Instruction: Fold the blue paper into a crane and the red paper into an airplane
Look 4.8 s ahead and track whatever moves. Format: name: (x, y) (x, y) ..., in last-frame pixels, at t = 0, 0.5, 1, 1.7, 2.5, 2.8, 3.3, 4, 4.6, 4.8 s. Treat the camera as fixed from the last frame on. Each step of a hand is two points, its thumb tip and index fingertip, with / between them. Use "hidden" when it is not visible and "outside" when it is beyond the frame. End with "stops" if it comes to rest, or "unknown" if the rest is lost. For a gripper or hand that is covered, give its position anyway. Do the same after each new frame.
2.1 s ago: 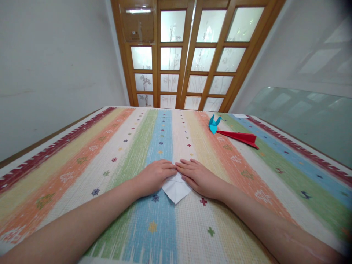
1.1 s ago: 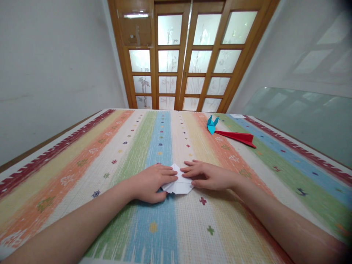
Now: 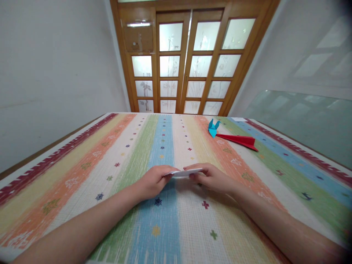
white folded paper (origami boat): (183, 173) (177, 164) (185, 193) (186, 195) (180, 193) (180, 194) (180, 182) (179, 184) stops
left hand: (173, 174)/(181, 177) (176, 169)/(179, 169) (174, 169)/(178, 171) (173, 178)/(176, 170) (167, 184)/(178, 183) (163, 188)/(179, 189) (172, 184)/(180, 173) (171, 184)/(181, 179) (172, 184)/(180, 174) (173, 187)/(179, 177)
right hand: (191, 176)/(183, 178) (187, 166)/(186, 167) (189, 183)/(187, 177) (183, 176)/(181, 171) (194, 191)/(186, 193) (195, 200)/(183, 195) (187, 180)/(191, 188) (184, 181)/(180, 180) (185, 184)/(175, 178) (185, 187)/(176, 177)

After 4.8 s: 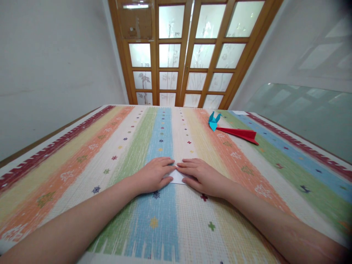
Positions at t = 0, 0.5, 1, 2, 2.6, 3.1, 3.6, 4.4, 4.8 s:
white folded paper (origami boat): (178, 177) (181, 178) (183, 177) (181, 166) (176, 163) (175, 164) (174, 165) (179, 160) (176, 176)
left hand: (172, 179)/(178, 169) (176, 184)/(181, 182) (174, 178)/(181, 175) (172, 173)/(183, 170) (176, 169)/(170, 174) (175, 172)/(178, 172) (175, 172)/(179, 169) (180, 180)/(180, 171) (171, 160)/(171, 152)
right hand: (184, 180)/(174, 170) (185, 180)/(174, 170) (191, 199)/(176, 169) (183, 168)/(183, 173) (183, 166)/(176, 170) (182, 168)/(172, 165) (182, 167)/(174, 162) (183, 165)/(181, 159) (181, 172)/(178, 163)

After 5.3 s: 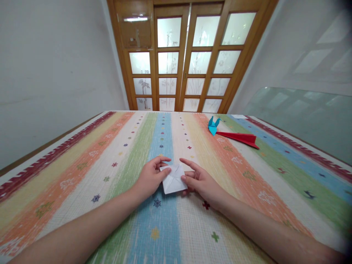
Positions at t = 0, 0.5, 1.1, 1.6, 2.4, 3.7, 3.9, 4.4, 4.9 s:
white folded paper (origami boat): (174, 179) (177, 182) (176, 184) (176, 189) (186, 184) (177, 190) (178, 191) (179, 186) (180, 184)
left hand: (171, 169)/(171, 162) (172, 170)/(177, 165) (173, 170)/(177, 162) (176, 174)/(179, 161) (178, 187)/(183, 179) (175, 175)/(178, 174) (176, 177)/(180, 175) (176, 178)/(177, 165) (171, 165)/(176, 188)
right hand: (181, 176)/(179, 162) (183, 173)/(187, 174) (182, 174)/(182, 168) (176, 177)/(174, 179) (184, 169)/(180, 176) (177, 183)/(178, 189) (178, 180)/(179, 189) (181, 178)/(180, 186) (190, 192)/(181, 185)

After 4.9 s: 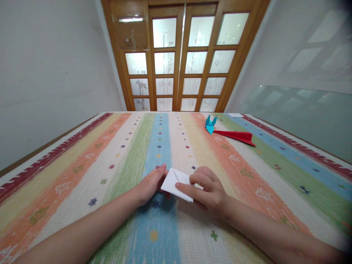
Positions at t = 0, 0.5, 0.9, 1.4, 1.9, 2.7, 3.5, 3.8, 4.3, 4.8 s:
white folded paper (origami boat): (178, 184) (182, 177) (181, 184) (178, 178) (173, 174) (173, 171) (173, 172) (173, 174) (172, 171) (175, 176)
left hand: (168, 165)/(174, 188) (179, 180)/(185, 189) (180, 183)/(177, 198) (175, 176)/(173, 182) (171, 169)/(170, 170) (175, 176)/(178, 182) (164, 161)/(177, 167) (167, 164)/(176, 165) (170, 166)/(173, 170) (175, 174)/(168, 169)
right hand: (188, 191)/(178, 185) (183, 181)/(185, 180) (181, 178)/(184, 185) (183, 171)/(186, 179) (178, 178)/(180, 185) (178, 177)/(176, 180) (183, 179)/(177, 176) (184, 182)/(178, 176) (184, 176)/(179, 169) (179, 174)/(178, 178)

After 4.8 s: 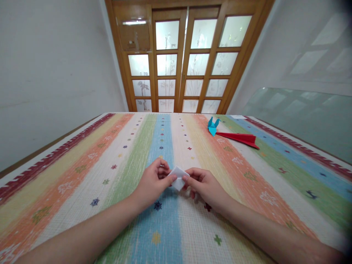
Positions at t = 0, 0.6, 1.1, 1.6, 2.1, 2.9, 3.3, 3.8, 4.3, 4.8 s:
white folded paper (origami boat): (178, 178) (178, 180) (182, 186) (180, 189) (179, 191) (177, 178) (179, 178) (179, 175) (176, 176) (178, 180)
left hand: (178, 176)/(171, 171) (179, 180)/(177, 177) (180, 184)/(177, 191) (180, 183)/(181, 180) (178, 181)/(178, 182) (167, 171)/(172, 170) (178, 187)/(176, 174) (174, 181)/(167, 181) (172, 178)/(175, 167) (175, 184)/(175, 183)
right hand: (182, 176)/(181, 181) (180, 180)/(180, 187) (182, 179)/(182, 181) (182, 184)/(181, 184) (184, 186)/(183, 186) (191, 175)/(183, 175) (194, 172)/(188, 176) (191, 172)/(192, 174) (187, 178)/(179, 174) (184, 183)/(178, 181)

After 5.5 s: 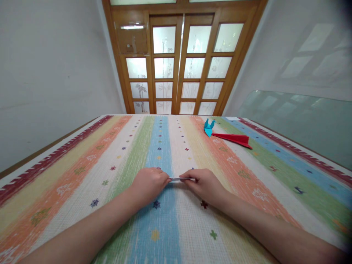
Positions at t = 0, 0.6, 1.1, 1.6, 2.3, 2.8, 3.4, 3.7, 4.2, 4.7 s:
white folded paper (origami boat): (174, 179) (174, 170) (177, 172) (177, 175) (176, 171) (174, 168) (171, 169) (171, 170) (175, 161) (204, 147)
left hand: (169, 180)/(167, 184) (175, 173)/(170, 187) (172, 170)/(170, 191) (168, 169)/(163, 188) (163, 164)/(162, 180) (166, 165)/(166, 174) (163, 163)/(168, 165) (163, 163)/(168, 166) (154, 157)/(159, 156) (155, 159)/(158, 155)
right hand: (184, 180)/(180, 180) (184, 170)/(182, 170) (181, 173)/(181, 188) (184, 172)/(186, 191) (191, 163)/(186, 171) (187, 166)/(180, 166) (186, 172)/(184, 161) (186, 177)/(181, 174) (188, 168)/(185, 168) (215, 152)/(212, 150)

